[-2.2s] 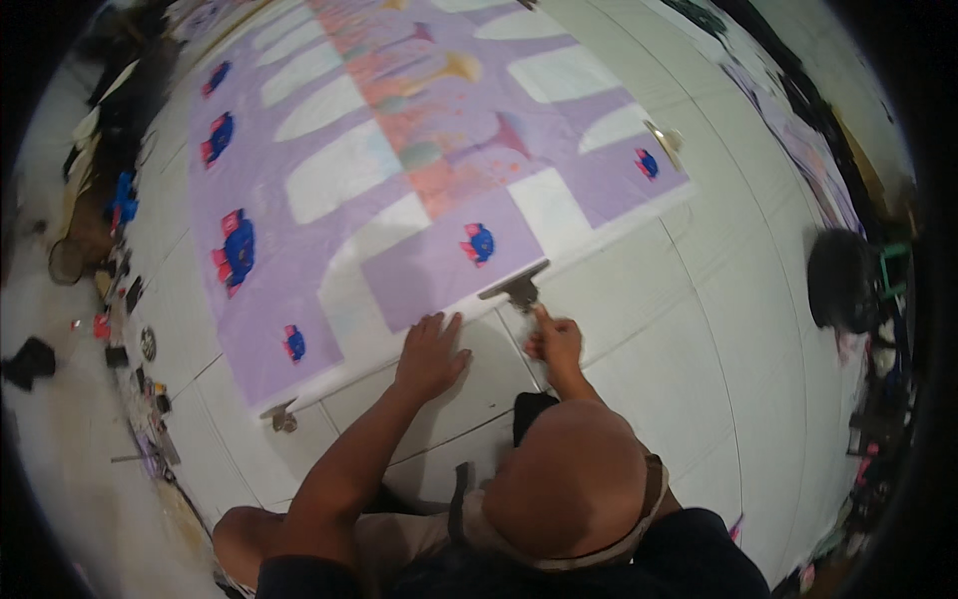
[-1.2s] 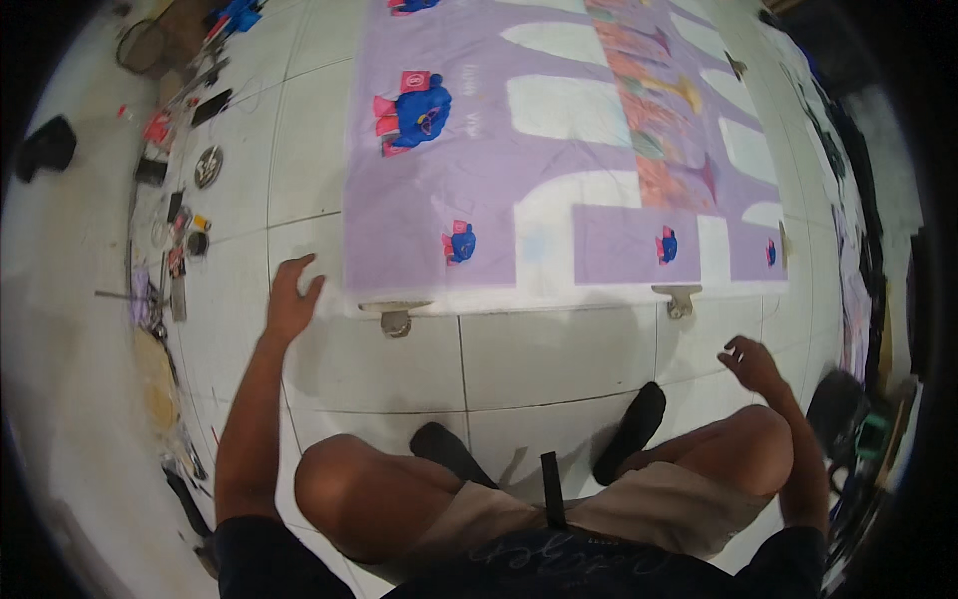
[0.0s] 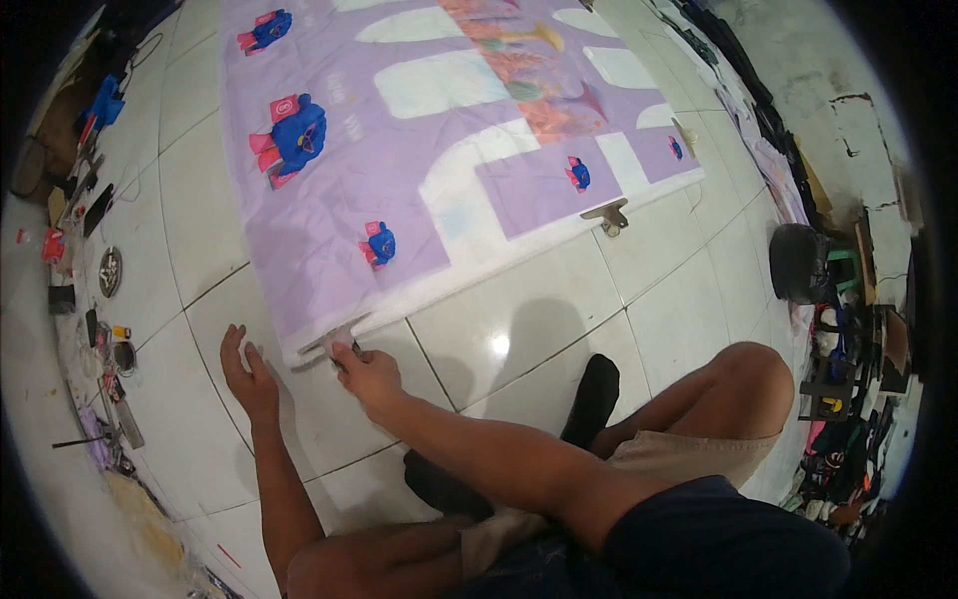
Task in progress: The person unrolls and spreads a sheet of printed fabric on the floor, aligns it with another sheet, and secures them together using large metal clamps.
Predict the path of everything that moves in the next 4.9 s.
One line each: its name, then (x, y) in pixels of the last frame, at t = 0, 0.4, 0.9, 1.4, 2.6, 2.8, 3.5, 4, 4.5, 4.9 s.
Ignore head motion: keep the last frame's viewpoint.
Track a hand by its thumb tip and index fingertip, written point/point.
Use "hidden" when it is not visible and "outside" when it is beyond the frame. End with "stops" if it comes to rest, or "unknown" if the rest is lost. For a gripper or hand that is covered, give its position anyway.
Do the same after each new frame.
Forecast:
large metal clamp: (337, 341) (422, 407) (422, 407) (422, 407) (414, 369) (415, 384) (439, 390) (439, 390) (438, 386) (438, 370)
left hand: (249, 346)/(246, 327) (325, 338)/(298, 313) (322, 341)/(287, 320) (339, 348)/(316, 317) (329, 355)/(326, 336) (328, 355)/(328, 337) (325, 364)/(333, 336) (329, 368)/(335, 334) (341, 361)/(338, 334) (333, 357)/(332, 332)
right hand: (336, 351)/(346, 373) (444, 373)/(457, 333) (468, 309)/(479, 268) (467, 309)/(478, 269) (433, 366)/(449, 362) (426, 386)/(436, 394) (462, 309)/(473, 267) (463, 311)/(470, 269) (444, 399)/(459, 391) (449, 378)/(456, 381)

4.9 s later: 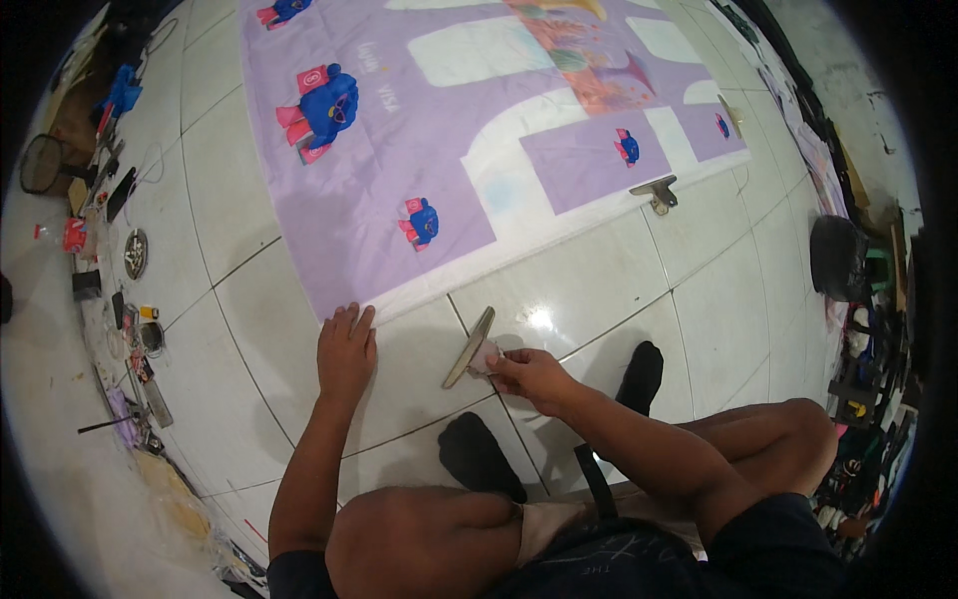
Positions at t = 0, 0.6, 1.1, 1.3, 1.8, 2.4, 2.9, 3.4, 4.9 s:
large metal clamp: (477, 350) (446, 286) (444, 290) stops
left hand: (367, 335)/(367, 309) (362, 339)/(367, 312) (358, 343)/(361, 311) (330, 361)/(318, 334) outside (864, 381)/(836, 377) (847, 162)/(832, 156) (836, 56)/(825, 52) unknown
right hand: (489, 359)/(495, 361) (452, 303)/(452, 315) (454, 314)/(466, 332) (483, 357)/(496, 369) (827, 516)/(805, 511) (820, 472)/(810, 484) (891, 300)/(881, 305) (877, 155)/(876, 164) unknown

